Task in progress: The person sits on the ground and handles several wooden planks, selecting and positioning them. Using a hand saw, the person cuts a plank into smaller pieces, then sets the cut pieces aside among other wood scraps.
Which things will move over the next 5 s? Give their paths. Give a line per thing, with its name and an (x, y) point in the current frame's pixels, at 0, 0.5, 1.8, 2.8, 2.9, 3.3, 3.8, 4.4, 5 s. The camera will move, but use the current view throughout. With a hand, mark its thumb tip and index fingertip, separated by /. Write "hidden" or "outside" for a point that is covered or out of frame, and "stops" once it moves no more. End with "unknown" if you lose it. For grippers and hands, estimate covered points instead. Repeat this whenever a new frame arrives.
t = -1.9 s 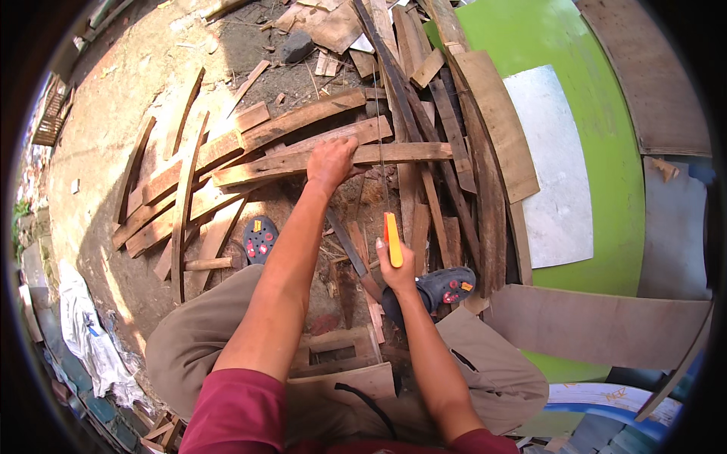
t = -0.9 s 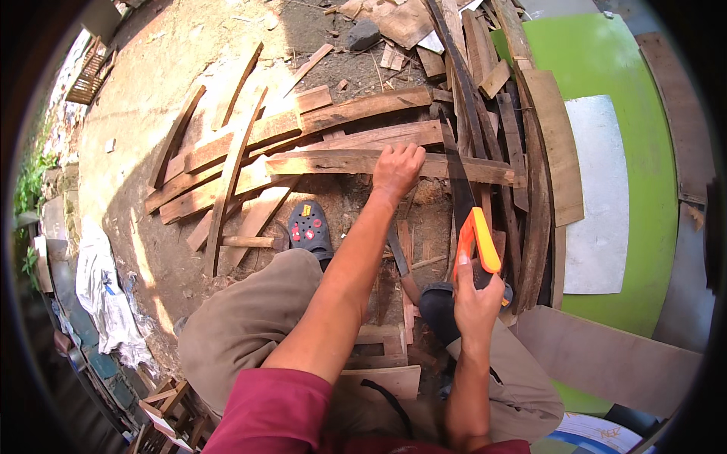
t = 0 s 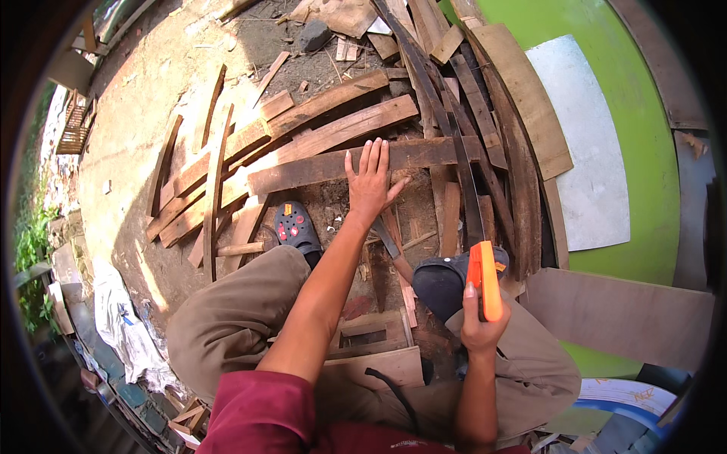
hand saw with orange and yellow handle: (476, 229) (473, 225) (426, 235) (425, 218) (422, 230) (422, 217) (422, 227) (424, 223) (421, 161)
left hand: (405, 181)/(384, 143) (382, 140)/(360, 127) (392, 177)/(374, 144) stops
right hand: (468, 287)/(468, 293) (463, 283)/(464, 287) (416, 290)/(416, 290) (416, 280)/(415, 282) (415, 289)/(414, 292) (415, 278)/(414, 283) (415, 281)/(415, 287) (416, 278)/(416, 284) (417, 216)/(418, 232)

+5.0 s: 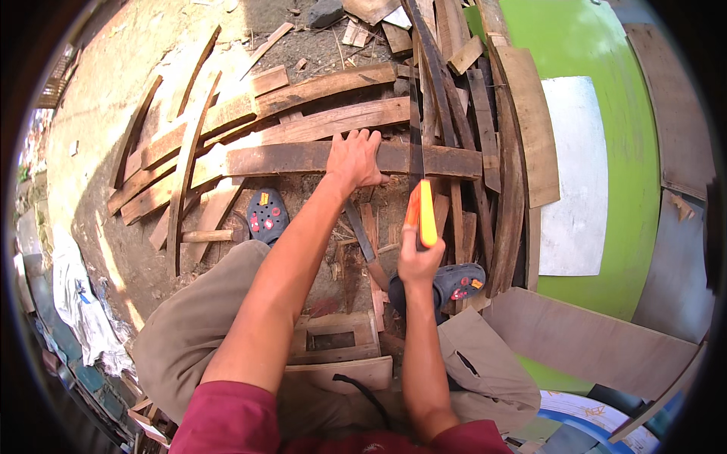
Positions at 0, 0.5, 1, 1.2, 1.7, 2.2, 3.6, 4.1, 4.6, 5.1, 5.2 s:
hand saw with orange and yellow handle: (419, 173) (412, 218) (416, 254) (424, 172) (423, 152) (420, 168) (416, 201) (411, 221) (409, 272) (412, 280) (415, 215)
right hand: (407, 229)/(405, 244) (394, 274)/(394, 281) (402, 313)/(400, 318) (413, 235)/(411, 250) (408, 215)/(407, 227) (401, 230)/(401, 242) (399, 263)/(397, 269) (395, 285)/(395, 281) (400, 319)/(397, 320) (401, 326)/(397, 328) (407, 266)/(404, 279)

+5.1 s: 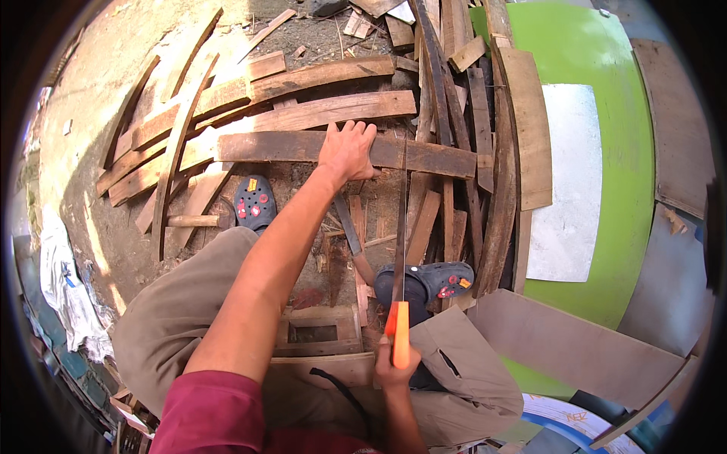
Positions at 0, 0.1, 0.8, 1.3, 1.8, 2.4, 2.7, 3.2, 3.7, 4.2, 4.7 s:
hand saw with orange and yellow handle: (400, 276) (407, 210) (418, 176) (442, 265) (433, 266) (431, 266) (425, 252) (413, 254) (417, 222) (432, 263) (418, 264)
long dark brown wooden plank: (348, 149) (347, 148) (350, 150) (350, 148) (365, 134) (362, 121) (357, 121) (356, 123) (356, 124) (361, 111) (359, 126)
left hand: (375, 170)/(365, 135) (378, 170)/(369, 134) (376, 171)/(368, 137) (380, 170)/(371, 130) (370, 142)/(375, 125) (380, 133)/(385, 113) (381, 140)/(371, 116) (381, 140)/(370, 118) (382, 142)/(371, 118) (399, 116)/(373, 97) (392, 100)/(363, 108)
right hand: (385, 323)/(381, 325) (395, 262)/(391, 274) (397, 234)/(395, 244) (415, 326)/(412, 330) (407, 325)/(406, 331) (406, 326)/(403, 334) (406, 311)/(406, 318) (398, 312)/(398, 318) (399, 284)/(399, 292) (407, 329)/(406, 335) (398, 321)/(398, 330)

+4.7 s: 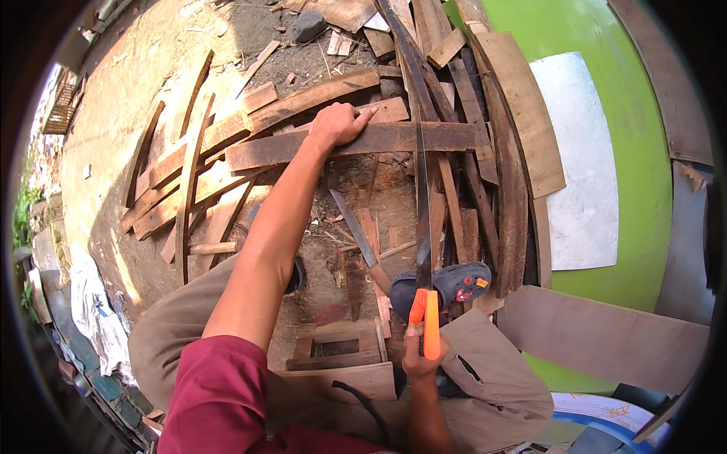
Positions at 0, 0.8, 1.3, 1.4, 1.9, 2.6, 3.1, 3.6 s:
hand saw with orange and yellow handle: (425, 267) (410, 262) (412, 246) (417, 278) (403, 176) (402, 187) (408, 196) (488, 220)
long dark brown wooden plank: (351, 140) (342, 150) (343, 152) (342, 153) (341, 134) (341, 133) (340, 141) (349, 114)
left hand: (376, 109)/(353, 122) (355, 121)/(334, 136) (356, 123)/(335, 137) (357, 123)/(336, 136) (347, 107)/(333, 123) (353, 109)/(333, 125) (348, 150)/(336, 126) (347, 125)/(372, 89)
right hand: (410, 328)/(412, 337) (402, 325)/(402, 327) (404, 313)/(403, 320) (411, 333)/(409, 338) (398, 231)/(402, 243) (395, 240)/(399, 247) (410, 253)/(414, 264) (459, 292)/(453, 301)

